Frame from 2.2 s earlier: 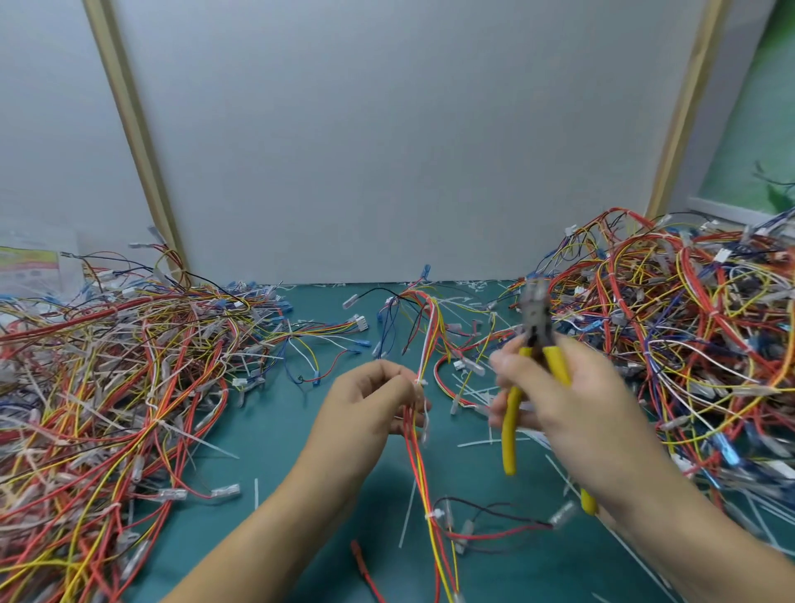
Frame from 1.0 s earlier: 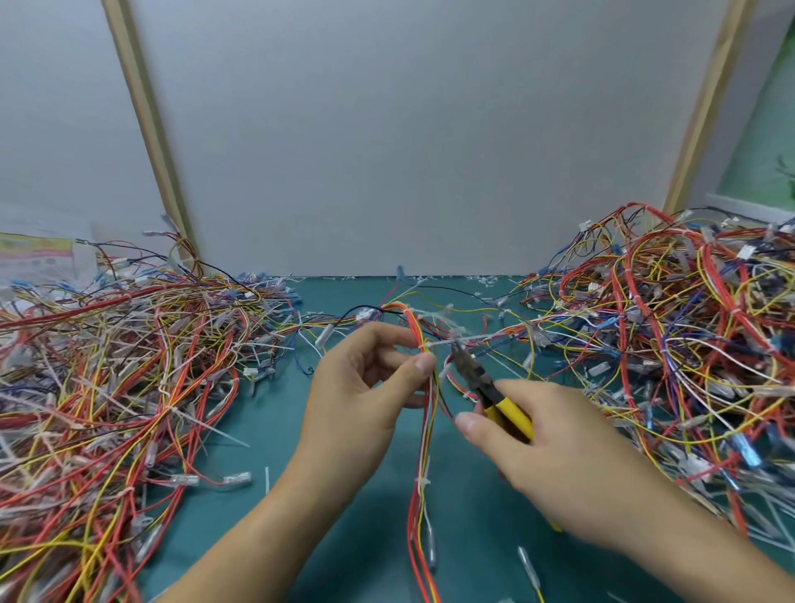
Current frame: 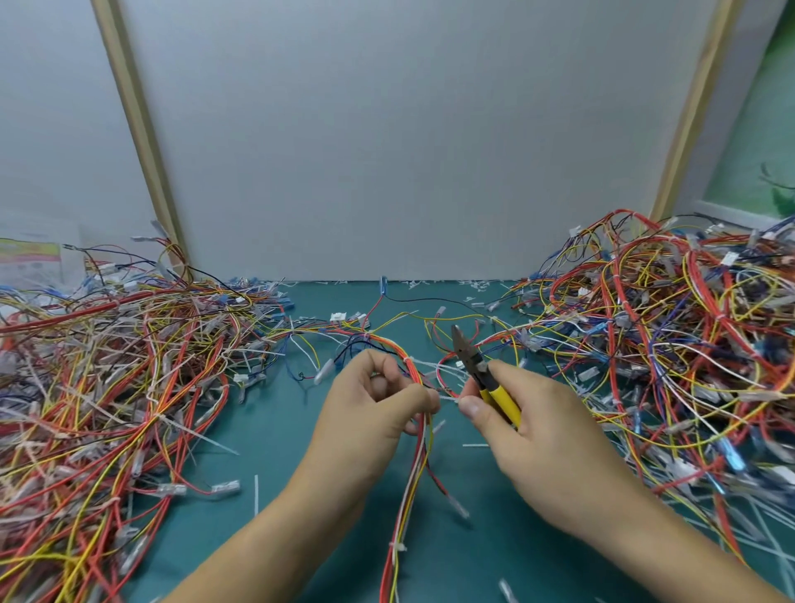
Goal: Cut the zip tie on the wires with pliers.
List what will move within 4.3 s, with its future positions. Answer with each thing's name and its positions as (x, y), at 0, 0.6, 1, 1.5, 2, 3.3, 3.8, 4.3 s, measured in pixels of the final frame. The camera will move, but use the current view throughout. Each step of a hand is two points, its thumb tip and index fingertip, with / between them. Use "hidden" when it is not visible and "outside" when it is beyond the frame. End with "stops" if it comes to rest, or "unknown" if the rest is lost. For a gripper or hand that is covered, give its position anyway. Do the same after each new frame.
yellow-handled cutting pliers: (492, 390) (498, 394) (482, 415) (482, 415) (484, 416) (484, 410) (508, 377) (492, 392)
red and yellow wire bundle: (424, 423) (427, 403) (429, 402) (431, 403) (434, 407) (399, 394) (427, 421) (443, 439)
left hand: (435, 403)/(400, 386) (437, 390)/(422, 333) (440, 389)/(423, 330) (440, 393)/(425, 334) (446, 396)/(428, 336) (395, 349)/(410, 360) (421, 379)/(425, 361) (456, 413)/(452, 396)
right hand: (461, 401)/(473, 414) (459, 408)/(471, 415) (449, 428)/(478, 441) (449, 427)/(492, 444) (449, 427)/(499, 445) (445, 412)/(481, 433) (468, 382)/(466, 382) (456, 399)/(461, 413)

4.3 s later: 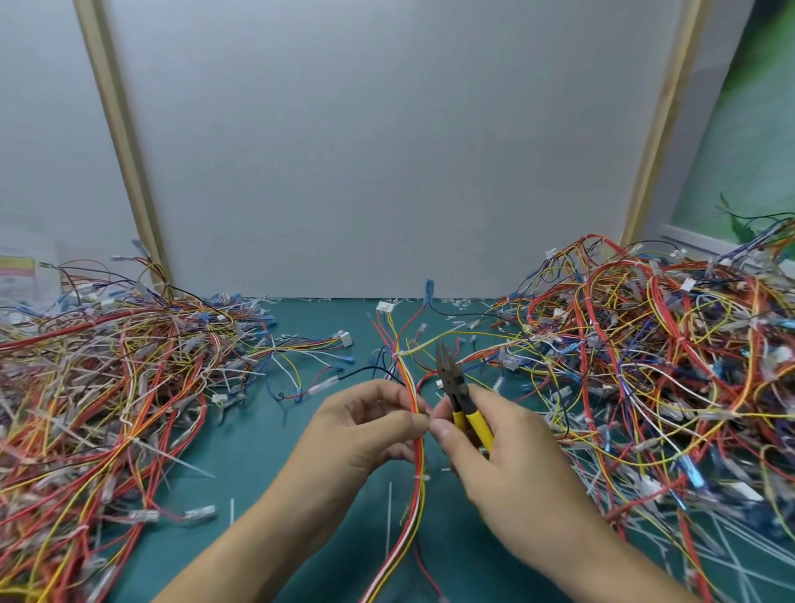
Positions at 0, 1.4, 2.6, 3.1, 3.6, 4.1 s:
yellow-handled cutting pliers: (467, 413) (462, 436) (471, 440) (514, 373) (526, 364) (479, 401)
red and yellow wire bundle: (420, 460) (415, 434) (420, 440) (422, 442) (461, 441) (440, 459)
left hand: (432, 434)/(429, 417) (409, 410)/(406, 358) (415, 417)/(412, 365) (416, 452)/(438, 403) (456, 460)/(427, 436) (443, 409)/(424, 443)
right hand: (433, 420)/(438, 435) (431, 445)/(471, 464) (429, 443)/(494, 463) (470, 378)/(462, 360) (489, 366)/(490, 372) (443, 403)/(445, 413)

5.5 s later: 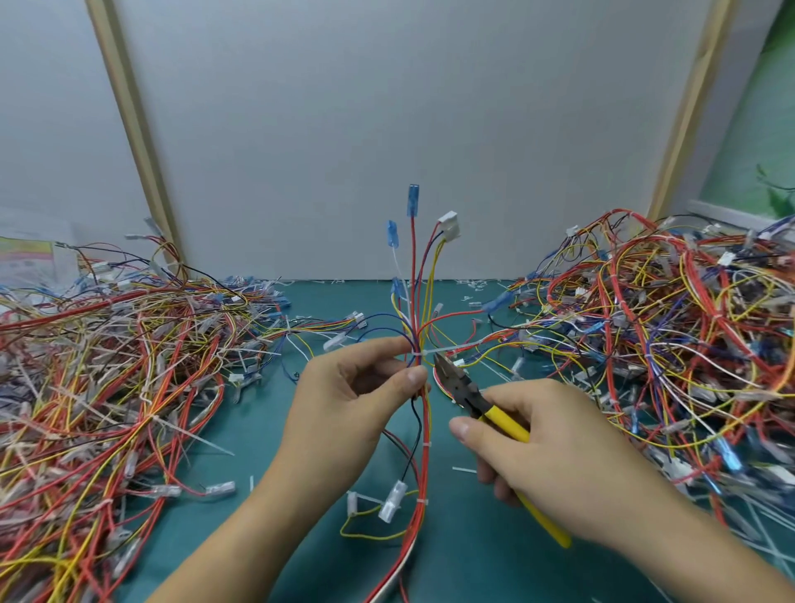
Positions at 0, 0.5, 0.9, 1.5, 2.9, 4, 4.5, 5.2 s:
yellow-handled cutting pliers: (488, 414) (487, 416) (489, 418) (488, 420) (528, 365) (493, 391) (487, 397) (481, 400)
red and yellow wire bundle: (425, 404) (431, 405) (439, 410) (440, 410) (399, 397) (423, 417) (423, 426) (410, 424)
left hand: (424, 372)/(424, 348) (428, 376)/(431, 352) (437, 382)/(439, 360) (438, 382)/(436, 348) (382, 353)/(396, 353) (412, 405)/(403, 377) (453, 401)/(430, 370) (434, 404)/(423, 357)
right hand: (454, 418)/(489, 446) (450, 419)/(483, 439) (452, 418)/(497, 436) (450, 420)/(489, 440) (484, 371)/(480, 375) (458, 397)/(456, 404) (454, 399)/(456, 415) (448, 407)/(455, 424)

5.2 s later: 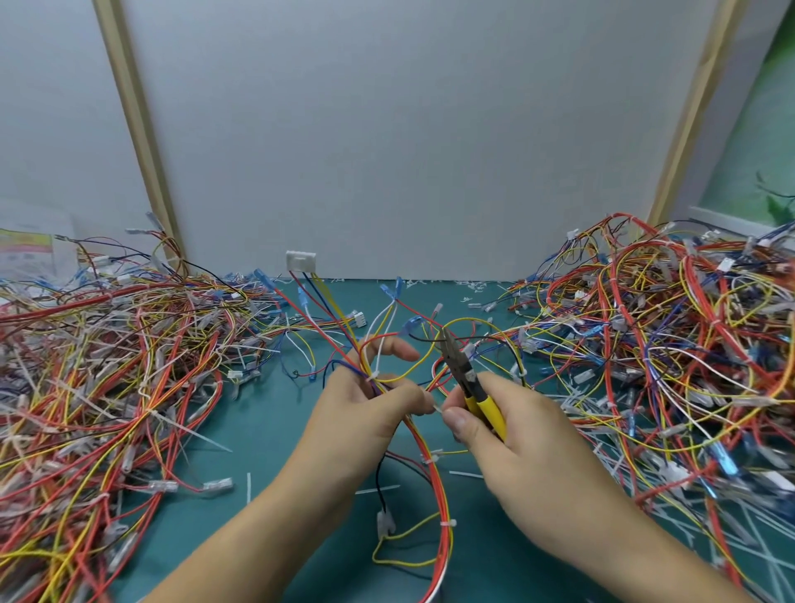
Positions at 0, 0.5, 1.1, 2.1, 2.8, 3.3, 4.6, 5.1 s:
yellow-handled cutting pliers: (481, 400) (502, 382) (481, 420) (504, 481) (491, 427) (490, 422) (493, 423) (500, 425)
red and yellow wire bundle: (409, 423) (422, 414) (397, 388) (373, 370) (424, 389) (425, 391) (433, 400) (435, 402)
left hand: (433, 403)/(424, 356) (424, 387)/(434, 371) (393, 357)/(367, 352) (356, 339)/(340, 326) (418, 354)/(410, 340) (418, 361)/(414, 348) (439, 371)/(427, 352) (425, 369)/(433, 356)
right hand: (448, 407)/(454, 424) (469, 388)/(474, 407) (438, 418)/(468, 445) (470, 504)/(485, 528) (441, 437)/(472, 475) (446, 433)/(474, 473) (443, 432)/(479, 472) (442, 427)/(488, 472)

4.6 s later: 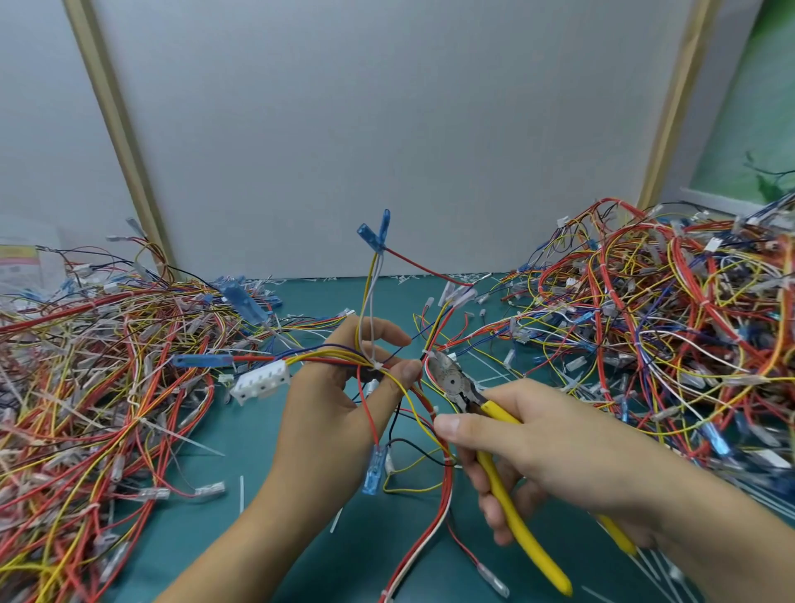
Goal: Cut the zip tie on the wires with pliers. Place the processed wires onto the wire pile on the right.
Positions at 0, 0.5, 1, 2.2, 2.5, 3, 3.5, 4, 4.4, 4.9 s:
yellow-handled cutting pliers: (479, 414) (486, 416) (498, 377) (462, 528) (448, 524) stops
red and yellow wire bundle: (419, 394) (420, 396) (419, 402) outside hidden outside (565, 176) hidden hidden hidden
left hand: (424, 365)/(410, 346) (411, 363)/(415, 350) (446, 428)/(399, 428) unknown
right hand: (429, 426)/(467, 464) (428, 421)/(475, 464) (457, 368)/(456, 406) (420, 549)/(448, 503) (395, 470)/(408, 420) (573, 325)/(542, 246) (583, 229)/(554, 201) (753, 129)/(743, 93) (384, 441)/(394, 461) (345, 463)/(348, 488)

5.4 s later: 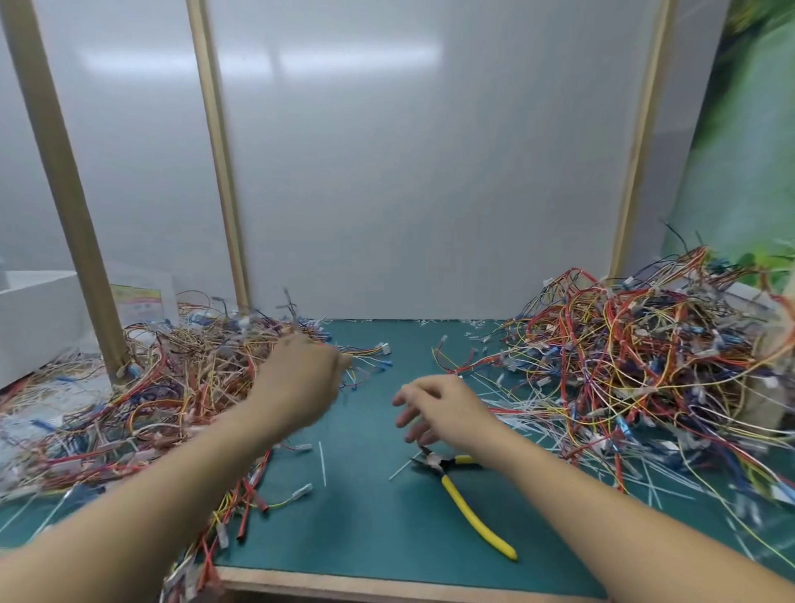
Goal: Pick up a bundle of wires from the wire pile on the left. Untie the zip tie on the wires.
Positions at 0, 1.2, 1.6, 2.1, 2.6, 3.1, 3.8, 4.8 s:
red and yellow wire bundle: (286, 342) (505, 238) (480, 190) (435, 332) (414, 352) (423, 361) (412, 364) (424, 371)
left hand: (348, 350)/(330, 374) (313, 412)/(311, 400) (389, 339)/(399, 359) (455, 363)/(445, 380) (428, 367)/(436, 386) (434, 380)/(444, 394) (430, 378)/(431, 390) (411, 356)/(422, 373)
right hand: (404, 386)/(396, 407) (490, 197)/(475, 205) (472, 144)/(460, 149) (426, 269)/(417, 277) (454, 364)/(446, 378) (454, 370)/(444, 381) (450, 375)/(442, 402) (463, 376)/(466, 410)

